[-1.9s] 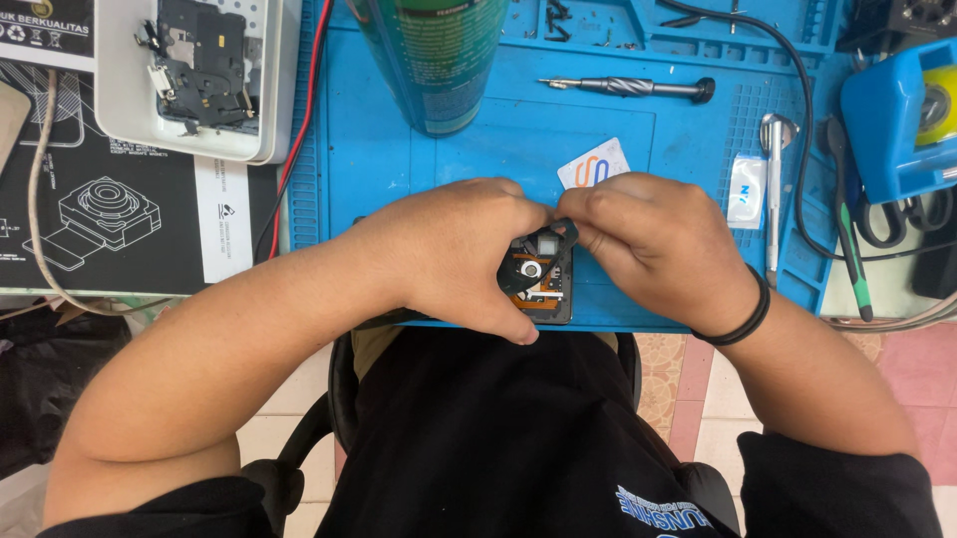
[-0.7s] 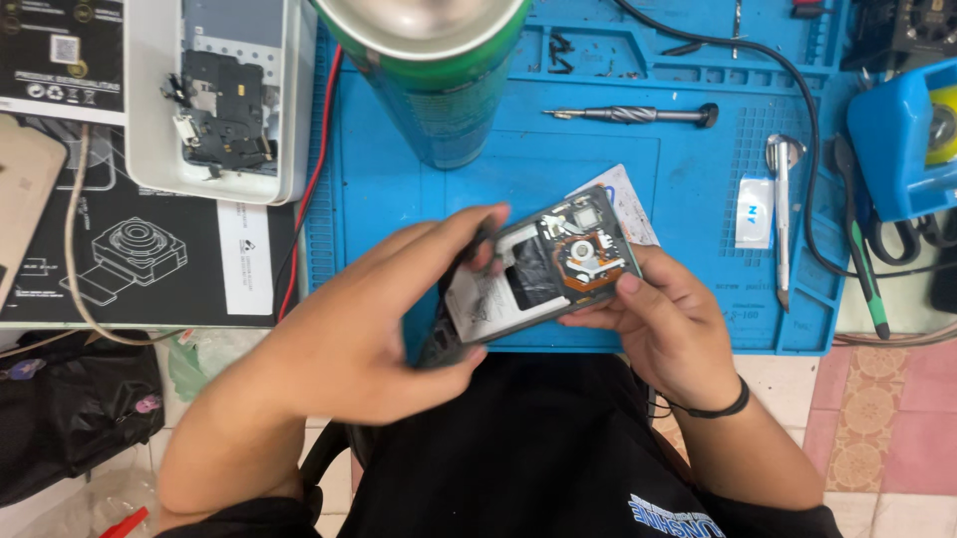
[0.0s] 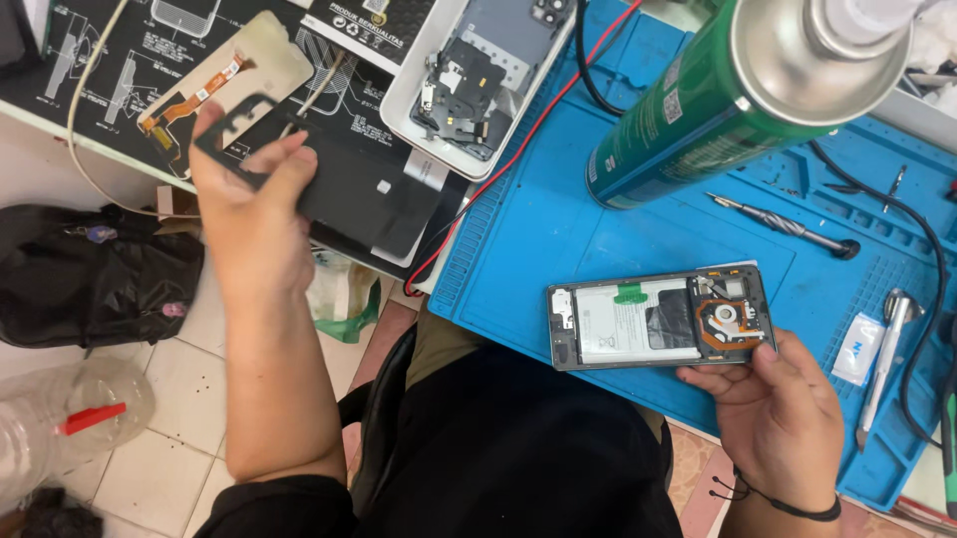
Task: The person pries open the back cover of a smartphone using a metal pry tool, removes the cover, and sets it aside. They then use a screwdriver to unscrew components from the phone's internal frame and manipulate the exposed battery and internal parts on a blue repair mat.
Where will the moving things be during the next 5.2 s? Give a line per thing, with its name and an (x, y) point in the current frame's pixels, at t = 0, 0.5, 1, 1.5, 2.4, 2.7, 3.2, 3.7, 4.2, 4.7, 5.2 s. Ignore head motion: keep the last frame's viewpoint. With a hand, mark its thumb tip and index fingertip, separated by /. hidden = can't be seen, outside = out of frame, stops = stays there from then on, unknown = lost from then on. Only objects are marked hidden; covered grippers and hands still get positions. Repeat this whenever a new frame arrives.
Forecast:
smartphone with exposed battery: (658, 318) (690, 303) (690, 313) (644, 311) (634, 293) (633, 293) (633, 294) (633, 296) (637, 295) (636, 296) (629, 297)
white plastic card with orange and blue logo: (733, 276) (733, 276) (733, 276) (758, 309) (760, 315) (843, 347) (937, 336) stops
silver precision screwdriver: (783, 226) (783, 226) (783, 226) (783, 226) (783, 226) (783, 226) hidden hidden hidden hidden (755, 285)
left hand: (299, 153)/(208, 100) (412, 248)/(309, 199) (642, 369)/(666, 249) (589, 346)/(643, 257) (587, 344)/(643, 271) (603, 340)/(648, 288) (628, 349)/(644, 294) (628, 346)/(641, 293) (619, 347)/(662, 303) (644, 352)/(672, 299) (637, 349)/(669, 292)
right hand: (770, 352)/(736, 327) (811, 332)/(782, 299) (813, 336)/(811, 308) (735, 350)/(803, 316) (727, 352)/(795, 278) (842, 339)/(883, 322) (800, 334)/(821, 316) (699, 304)/(712, 294) (805, 292)/(819, 284) (819, 296)/(828, 283) (777, 297)/(780, 285)

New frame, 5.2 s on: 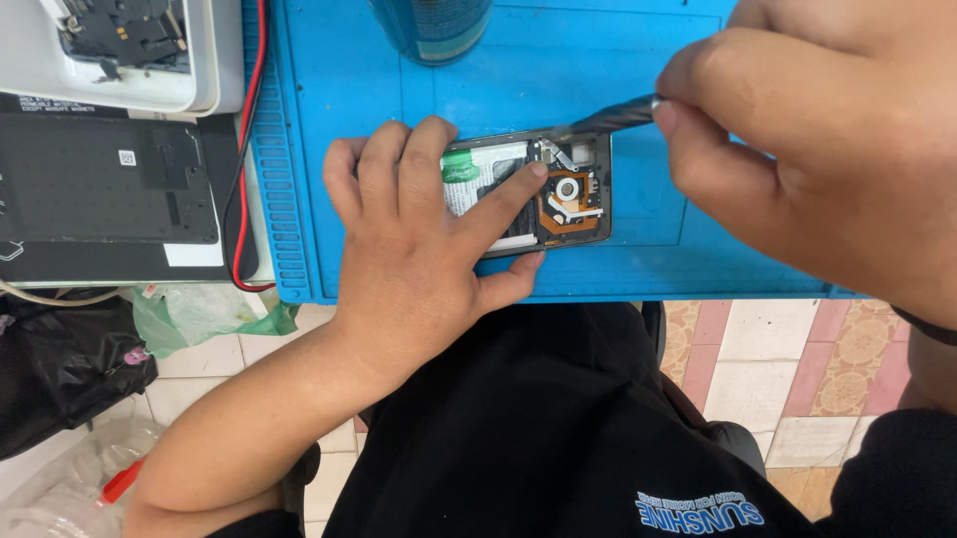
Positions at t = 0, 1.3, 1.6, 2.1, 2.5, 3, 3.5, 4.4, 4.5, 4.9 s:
smartphone with exposed battery: (490, 196) (476, 201) (469, 203) (472, 202) (483, 201) (500, 185) (501, 195) (478, 203) stops
silver precision screwdriver: (646, 109) (584, 122) (554, 134) (558, 133) (582, 127) (731, 156) (726, 202) (569, 206) (582, 204) (634, 199)
left hand: (535, 255)/(537, 168) (596, 318)/(592, 223) (592, 308)/(571, 232) (504, 216)/(493, 165) (533, 214)/(499, 161) (557, 209)/(554, 181) (572, 250)/(553, 154) (532, 256)/(520, 194) (548, 257)/(519, 193) (546, 260)/(524, 189)
right hand: (681, 116)/(679, 96) (606, 154)/(676, 130) (575, 175)/(581, 111) (577, 134)/(574, 91) (621, 151)/(626, 111) (738, 161)/(763, 130) (711, 217)/(751, 189) (610, 251)/(582, 215) (601, 251)/(581, 201) (669, 225)/(661, 199)

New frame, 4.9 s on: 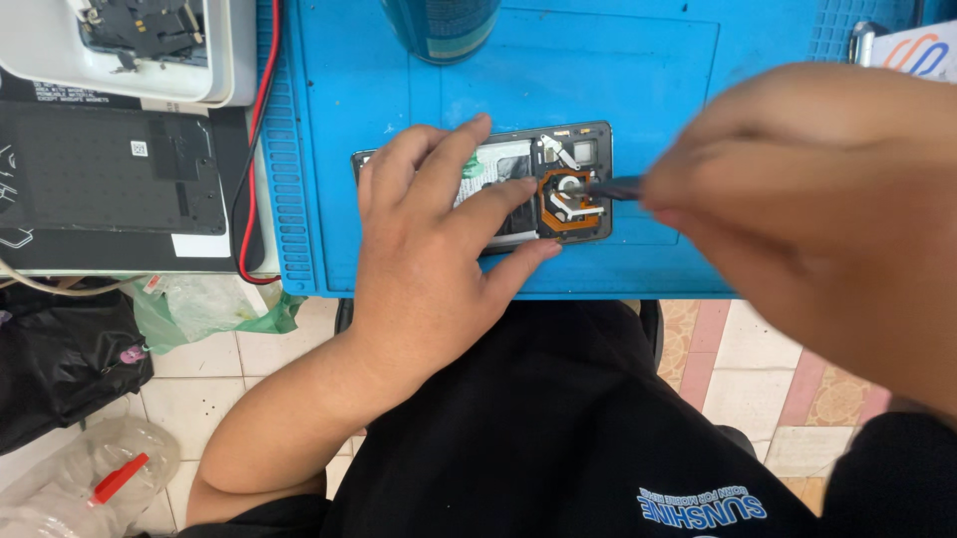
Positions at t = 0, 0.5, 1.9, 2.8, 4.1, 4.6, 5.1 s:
silver precision screwdriver: (636, 188) (694, 189) (676, 223) hidden (716, 226) (669, 248) (687, 228)
left hand: (548, 253)/(528, 182) (540, 268)/(530, 183) (546, 262)/(541, 196) stops
right hand: (669, 215)/(662, 189) (687, 202)/(711, 170) (686, 226)/(714, 194) (642, 319)/(617, 255) (710, 230)/(739, 208) (713, 284)/(625, 220) (688, 317)/(637, 226)

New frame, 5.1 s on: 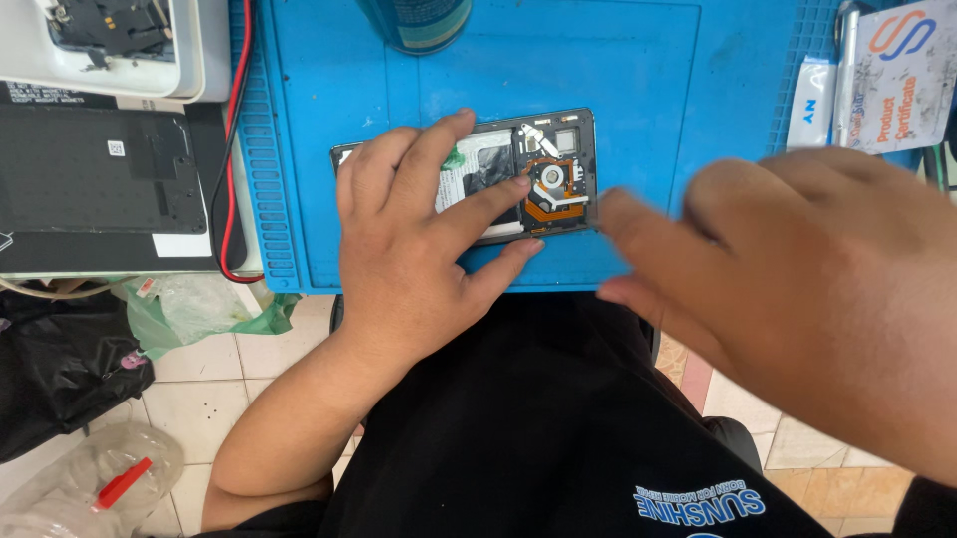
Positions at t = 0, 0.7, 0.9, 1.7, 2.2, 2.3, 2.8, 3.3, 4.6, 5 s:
silver precision screwdriver: (666, 213) (691, 185) (694, 186) (631, 208) (659, 208) (630, 202) (707, 166) (681, 172) (604, 183) (616, 180)
right hand: (669, 304)/(616, 213) (700, 193)/(722, 166) (695, 188)/(718, 165) (672, 257)/(625, 175) (674, 255)/(660, 179) (679, 258)/(653, 192) (702, 183)/(722, 145) (673, 179)/(699, 156) (653, 213)/(617, 143) (683, 197)/(639, 162)

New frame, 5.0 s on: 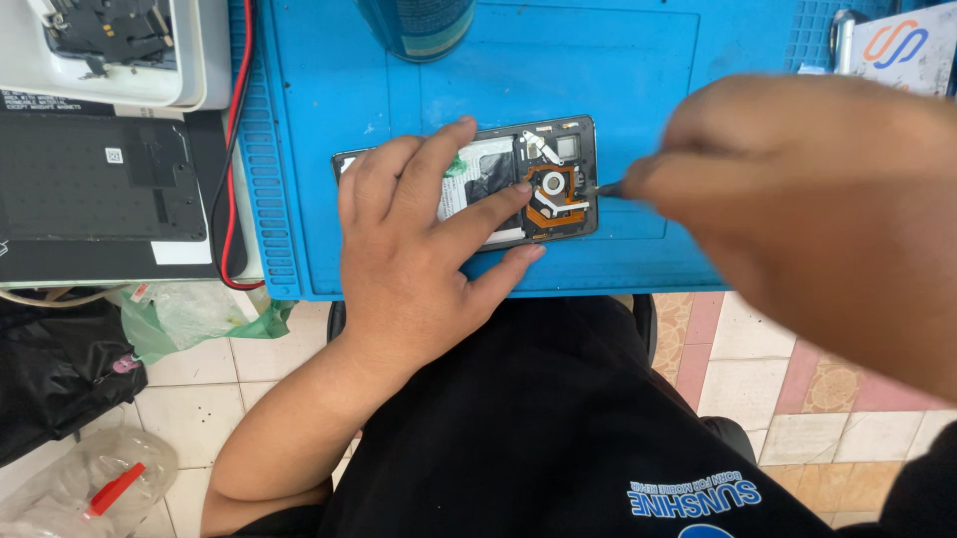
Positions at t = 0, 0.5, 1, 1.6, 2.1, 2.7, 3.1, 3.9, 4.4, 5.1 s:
silver precision screwdriver: (621, 190) (681, 178) (697, 165) (709, 134) (673, 139) (623, 146) (733, 92) (688, 92) (657, 95) (682, 84)
right hand: (687, 207)/(644, 172) (704, 161)/(706, 189) (712, 137)/(712, 165) (714, 142)/(759, 109) (696, 188)/(647, 141) (674, 175)/(643, 108) (724, 105)/(744, 72) (680, 94)/(716, 77) (683, 89)/(677, 54) (681, 82)/(696, 50)

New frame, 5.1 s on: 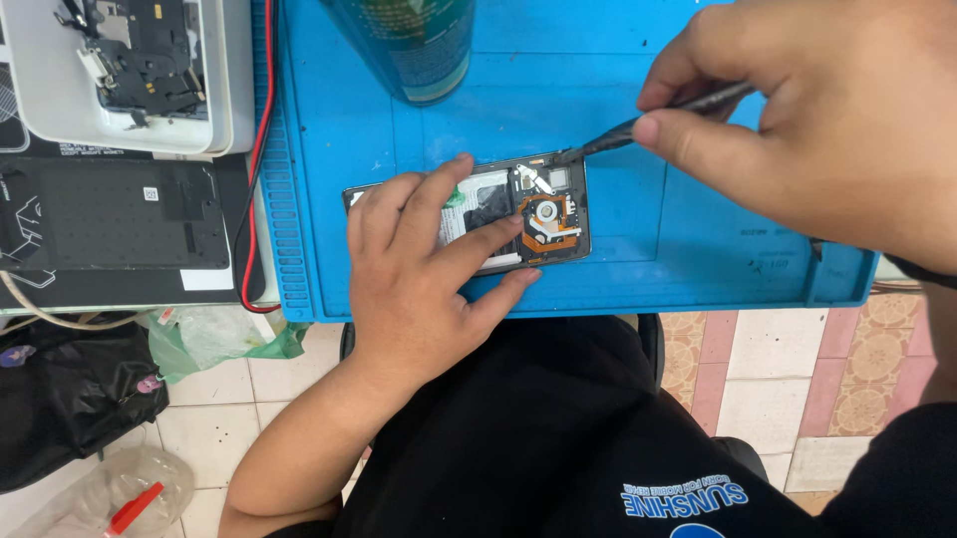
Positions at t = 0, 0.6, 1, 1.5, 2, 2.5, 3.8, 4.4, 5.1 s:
smartphone with exposed battery: (470, 221) (470, 221) (470, 224) (469, 224) (473, 222) (489, 226) (495, 221) (473, 217) (465, 221)
silver precision screwdriver: (650, 126) hidden hidden hidden (607, 157) (710, 135) (748, 151) (661, 136) (661, 136)
left hand: (530, 273)/(514, 224) (530, 275)/(516, 224) (532, 276)/(518, 224) (530, 278)/(515, 226) (528, 299)/(513, 241) (521, 253)/(492, 197) (530, 188)/(512, 162) (492, 283)/(443, 155) (485, 287)/(436, 173)
right hand: (649, 124)/(661, 96) (621, 163)/(643, 137) (620, 165)/(623, 129) (602, 170)/(610, 126) (623, 192)/(619, 131) (722, 162)/(728, 120) (743, 176)/(781, 150) (602, 198)/(618, 182) (568, 180)/(560, 155)

